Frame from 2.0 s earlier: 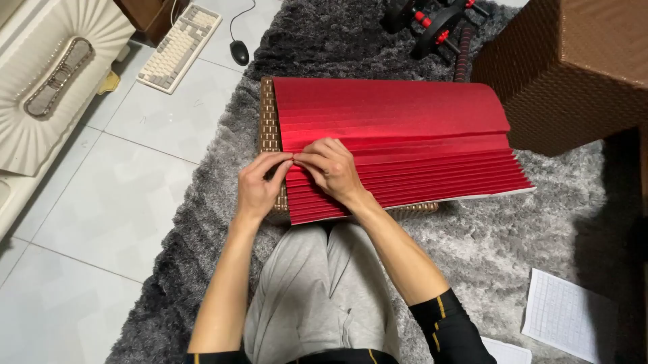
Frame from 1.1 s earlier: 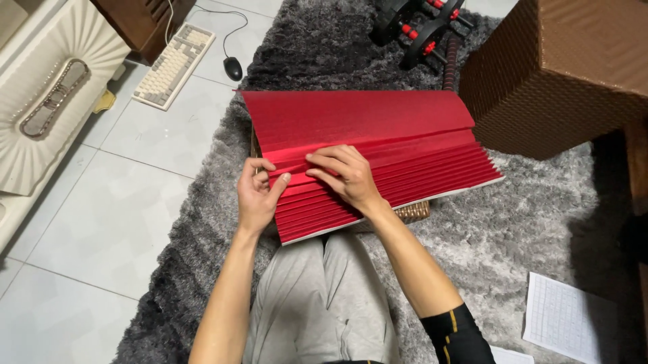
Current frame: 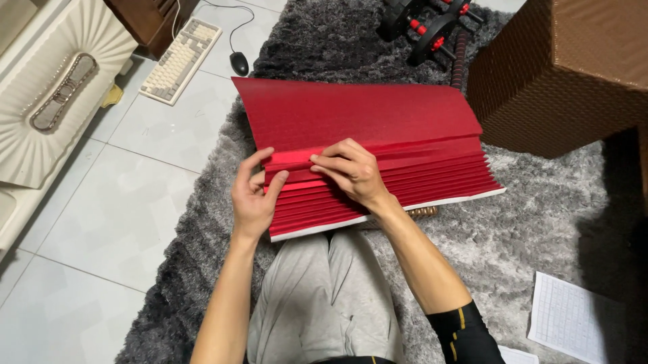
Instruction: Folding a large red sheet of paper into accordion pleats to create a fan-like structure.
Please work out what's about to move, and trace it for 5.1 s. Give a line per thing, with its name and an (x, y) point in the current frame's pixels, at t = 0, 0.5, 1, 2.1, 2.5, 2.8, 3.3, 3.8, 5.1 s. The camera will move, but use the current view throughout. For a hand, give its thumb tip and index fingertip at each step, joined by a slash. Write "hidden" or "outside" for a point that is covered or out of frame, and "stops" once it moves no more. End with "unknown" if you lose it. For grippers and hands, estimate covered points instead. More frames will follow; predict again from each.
left hand: (286, 172)/(272, 145) (281, 180)/(260, 162) (284, 182)/(270, 166) (278, 182)/(277, 181) (274, 188)/(274, 186) (272, 184)/(271, 182) (276, 185)/(273, 184) (286, 187)/(284, 187) (293, 178)/(293, 176)
right hand: (314, 166)/(312, 162) (298, 173)/(293, 162) (295, 176)/(293, 173) (329, 171)/(328, 169) (333, 176)/(330, 174) (336, 175)/(335, 172) (329, 181)/(330, 177) (312, 181)/(314, 178) (323, 169)/(323, 167)

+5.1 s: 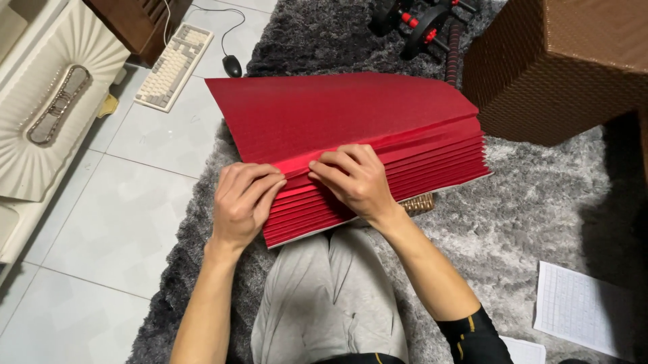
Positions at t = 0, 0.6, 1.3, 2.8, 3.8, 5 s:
left hand: (283, 178)/(283, 176) (284, 174)/(282, 172) (288, 177)/(286, 176) (291, 171)/(291, 168) (305, 172)/(304, 171) (293, 176)/(293, 176)
right hand: (313, 168)/(313, 166) (309, 167)/(310, 168) (317, 166)/(317, 165) (323, 164)/(325, 160) (322, 169)/(325, 170) (329, 169)/(332, 170)

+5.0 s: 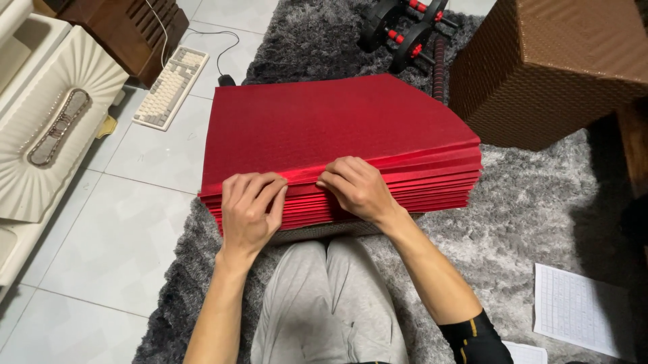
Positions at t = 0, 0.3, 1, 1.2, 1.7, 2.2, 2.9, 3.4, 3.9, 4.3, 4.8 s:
large red pleated paper sheet: (337, 153) (333, 154) (332, 154) (333, 154) (334, 151) (330, 152) (322, 153) (317, 156) (320, 155) (328, 153) (297, 151)
left hand: (286, 184)/(285, 183) (305, 184)/(304, 185) (302, 184)/(302, 185) (303, 184)/(306, 183) (309, 185)/(308, 186) (310, 182)/(306, 178) (302, 178)/(299, 180) (294, 175)/(294, 177) (312, 181)/(311, 183) (330, 184)/(325, 186) (308, 182)/(305, 183)
right hand: (320, 176)/(323, 177) (321, 182)/(324, 181) (323, 179)/(326, 178) (326, 181)/(327, 180) (324, 182)/(327, 182) (334, 176)/(335, 174) (354, 175)/(356, 166) (370, 169)/(369, 166) (325, 179)/(330, 178) (331, 180)/(336, 180) (407, 167)/(403, 159)

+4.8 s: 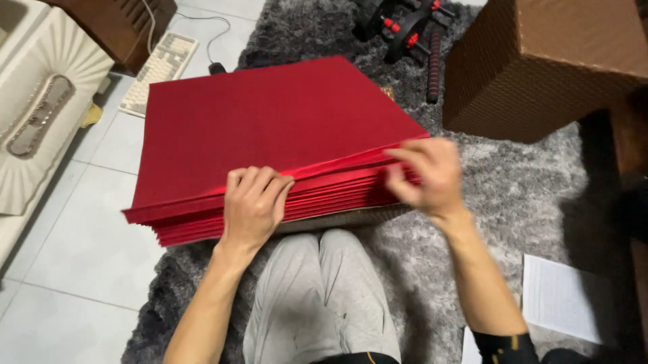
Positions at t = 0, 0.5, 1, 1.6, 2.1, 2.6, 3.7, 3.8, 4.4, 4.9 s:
large red pleated paper sheet: (280, 148) (308, 147) (308, 154) (305, 155) (320, 149) (327, 157) (343, 158) (340, 156) (334, 153) (324, 160)
left hand: (293, 179)/(290, 180) (312, 179)/(309, 181) (312, 189)/(309, 191) (305, 188)/(303, 189) (324, 187)/(318, 183) (343, 192)/(342, 191) (249, 205)/(230, 208) (246, 202)/(222, 206) (232, 181)/(203, 162) (220, 195)/(217, 183)
right hand: (393, 162)/(389, 154) (322, 179)/(332, 179) (369, 182)/(377, 182) (435, 176)/(442, 177) (358, 176)/(363, 178) (375, 190)/(383, 194) (395, 185)/(403, 184) (392, 182)/(400, 181) (393, 169)/(396, 172) (382, 169)/(386, 170)

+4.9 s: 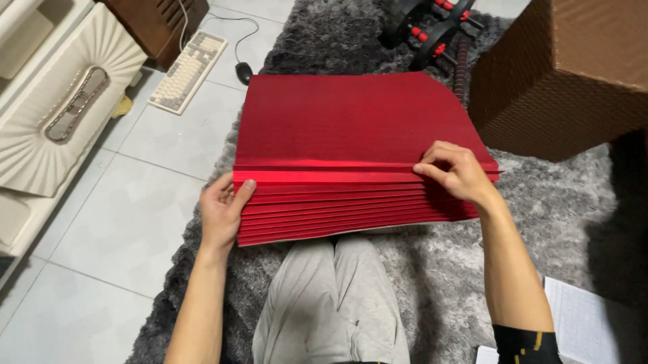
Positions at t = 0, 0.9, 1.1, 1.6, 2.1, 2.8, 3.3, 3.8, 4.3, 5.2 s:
left hand: (255, 182)/(252, 170) (293, 202)/(292, 187) (294, 206)/(295, 194) (290, 213)/(294, 199) (284, 204)/(283, 198) (287, 209)/(283, 199) (288, 210)/(286, 200) (286, 210)/(283, 200) (291, 212)/(294, 198) (292, 202)/(294, 196)
right hand: (416, 170)/(420, 171) (322, 188)/(318, 173) (295, 191)/(295, 181) (290, 191)/(289, 189) (291, 186)/(291, 186) (288, 194)/(288, 193) (292, 195)/(289, 196) (291, 205)/(285, 197) (300, 199)/(298, 195) (300, 200)/(298, 197)

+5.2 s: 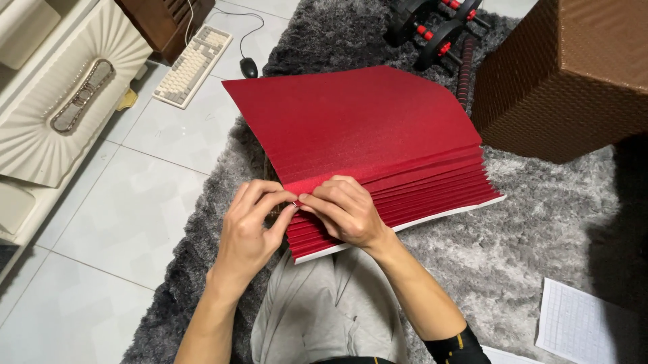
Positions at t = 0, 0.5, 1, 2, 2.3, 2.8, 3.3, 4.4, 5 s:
left hand: (294, 203)/(297, 197) (275, 200)/(280, 199) (273, 204)/(276, 200) (277, 200)/(279, 197) (279, 205)/(283, 202) (278, 201)/(279, 199) (289, 188)/(288, 186) (299, 187)/(294, 189) (308, 186)/(310, 185)
right hand: (303, 202)/(301, 199) (320, 195)/(321, 180) (318, 199)/(319, 186) (311, 200)/(309, 189) (308, 203)/(304, 192) (305, 196)/(302, 193) (298, 186)/(299, 185) (314, 186)/(315, 186) (322, 184)/(324, 187)

